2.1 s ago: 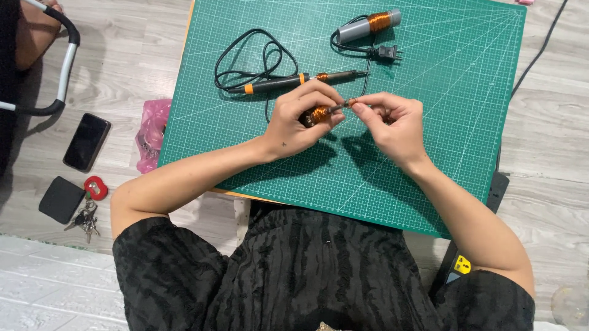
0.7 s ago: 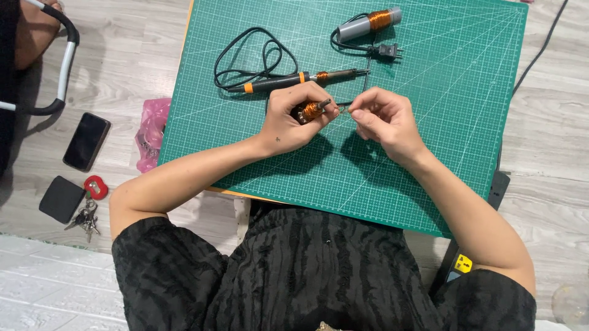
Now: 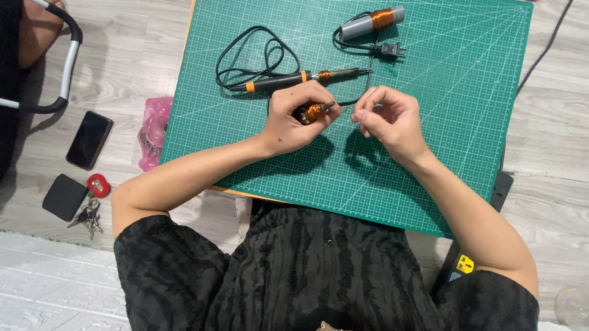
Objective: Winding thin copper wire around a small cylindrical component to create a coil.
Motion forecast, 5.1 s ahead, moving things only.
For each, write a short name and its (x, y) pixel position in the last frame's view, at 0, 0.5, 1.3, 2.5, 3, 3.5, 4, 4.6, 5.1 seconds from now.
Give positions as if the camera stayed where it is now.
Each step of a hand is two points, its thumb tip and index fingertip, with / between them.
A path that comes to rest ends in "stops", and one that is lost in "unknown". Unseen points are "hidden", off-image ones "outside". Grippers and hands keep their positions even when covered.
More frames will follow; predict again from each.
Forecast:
motor armature with copper windings: (313, 112) (311, 112) (310, 114) (309, 115) (311, 115) (312, 109) (314, 104) (317, 122) (270, 60)
small copper wire coil: hidden hidden hidden (392, 124) (384, 127) hidden hidden (412, 107) hidden
left hand: (331, 111)/(336, 114) (341, 112)/(338, 113) (340, 116)/(336, 116) (339, 117)/(333, 118) (339, 116)/(333, 120) (340, 114)/(334, 113) (339, 112)/(335, 111) (341, 126)/(337, 127) (297, 52)/(290, 61)
right hand: (358, 111)/(365, 118) (352, 112)/(353, 108) (349, 116)/(354, 108) (359, 111)/(357, 117) (359, 108)/(353, 119) (354, 112)/(350, 126) (353, 125)/(351, 134) (394, 77)/(389, 79) (421, 72)/(416, 70)

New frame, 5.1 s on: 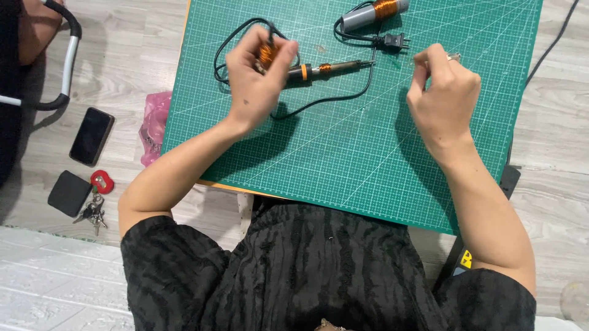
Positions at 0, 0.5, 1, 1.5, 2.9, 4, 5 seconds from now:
motor armature with copper windings: (266, 55) (184, 4) (256, 43) (291, 79) (309, 104) (325, 118) (321, 93)
left hand: (293, 46)/(287, 55) outside/(201, 16) (285, 42)/(277, 47) (316, 76)/(305, 82) (329, 103)/(324, 106) (334, 130)/(339, 115) (324, 95)/(334, 83)
right hand: (426, 63)/(420, 60) (452, 66)/(448, 60) (416, 80)/(404, 48) (376, 119)/(356, 114) (339, 124)/(338, 92) (344, 110)/(339, 102) (363, 100)/(350, 106)

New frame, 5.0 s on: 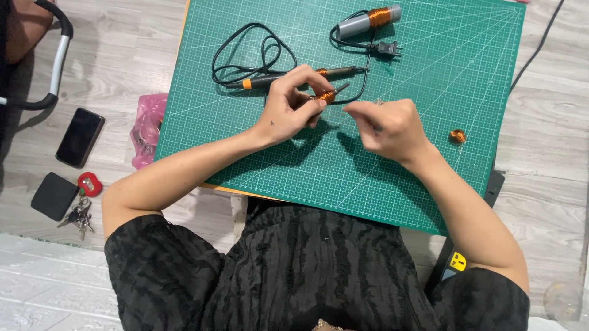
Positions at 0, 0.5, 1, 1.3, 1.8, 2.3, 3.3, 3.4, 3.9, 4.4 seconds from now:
motor armature with copper windings: (320, 97) (327, 127) (318, 111) (327, 127) (318, 112) (323, 121) (318, 101) (327, 110) (321, 104) (329, 121)
left hand: (323, 99)/(333, 88) (334, 132)/(345, 122) (328, 137)/(340, 129) (333, 132)/(346, 112) (332, 113)/(339, 100) (340, 127)/(347, 117) (330, 100)/(337, 89) (336, 118)/(342, 110) (334, 105)/(342, 94) (338, 129)/(350, 98)
right hand: (360, 105)/(348, 111) (351, 110)/(347, 110) (350, 112)/(347, 114) (350, 108)/(350, 113) (354, 120)/(347, 121) (353, 116)/(356, 119) (353, 104)/(357, 117) (356, 106)/(355, 114) (355, 108)/(360, 117) (355, 103)/(358, 108)

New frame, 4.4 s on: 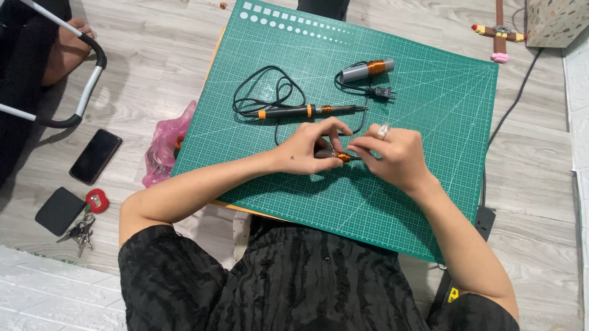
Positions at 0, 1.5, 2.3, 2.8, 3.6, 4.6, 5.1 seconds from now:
motor armature with copper windings: (331, 154) (330, 150) (333, 157) (327, 137) (331, 159) (332, 162) (324, 152)
left hand: (339, 162)/(351, 136) (341, 156)/(343, 143) (340, 165)/(351, 143) (340, 143)/(345, 132) (340, 167)/(353, 138) (340, 170)/(341, 151) (342, 158)/(344, 156)
right hand: (354, 140)/(357, 145) (352, 146)/(359, 151) (357, 139)/(357, 139) (357, 142)/(355, 148) (353, 143)/(360, 148) (350, 148)/(356, 152) (348, 151)/(355, 155)

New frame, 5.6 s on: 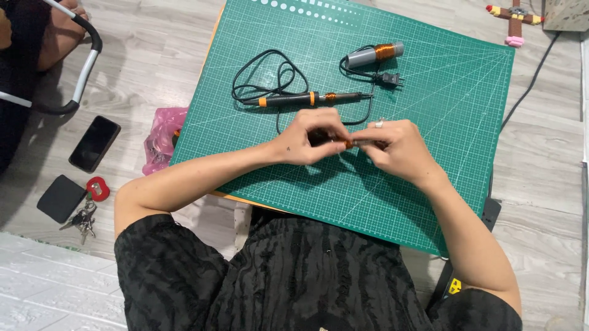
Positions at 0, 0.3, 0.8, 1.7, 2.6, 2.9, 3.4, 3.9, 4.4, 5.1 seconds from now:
motor armature with copper windings: (329, 140) (335, 157) (330, 136) (328, 143) (333, 149) (330, 130) (326, 119) (322, 113) (321, 110) (327, 133)
left hand: (345, 146)/(350, 142) (346, 168)/(352, 146) (346, 140)/(347, 132) (348, 149)/(350, 143) (346, 155)/(358, 133) (346, 133)/(347, 128) (337, 119)/(344, 112) (331, 111)/(344, 114) (326, 107)/(338, 111) (344, 135)/(350, 127)
right hand: (358, 139)/(353, 143) (356, 132)/(363, 136) (357, 137)/(362, 140) (358, 138)/(362, 141) (357, 137)/(360, 140) (353, 140)/(360, 143) (360, 133)/(352, 132) (362, 132)/(349, 129) (362, 138)/(351, 139) (362, 139)/(361, 145)

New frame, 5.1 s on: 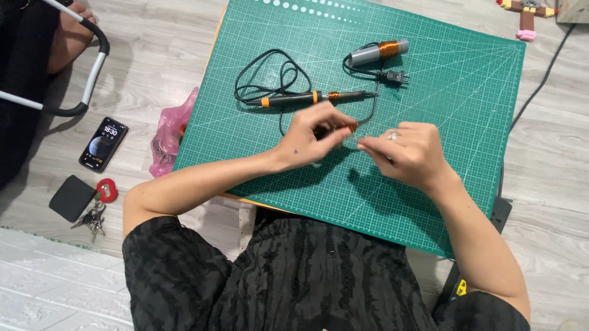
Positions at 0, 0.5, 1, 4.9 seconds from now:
motor armature with copper windings: (331, 131) (343, 148) (344, 143) (323, 143)
left hand: (348, 133)/(355, 125) (355, 152)/(351, 141) (351, 146)/(346, 140) unknown
right hand: (366, 137)/(366, 143) (363, 138)/(357, 136) (353, 143)/(355, 139) (347, 145)/(347, 140)

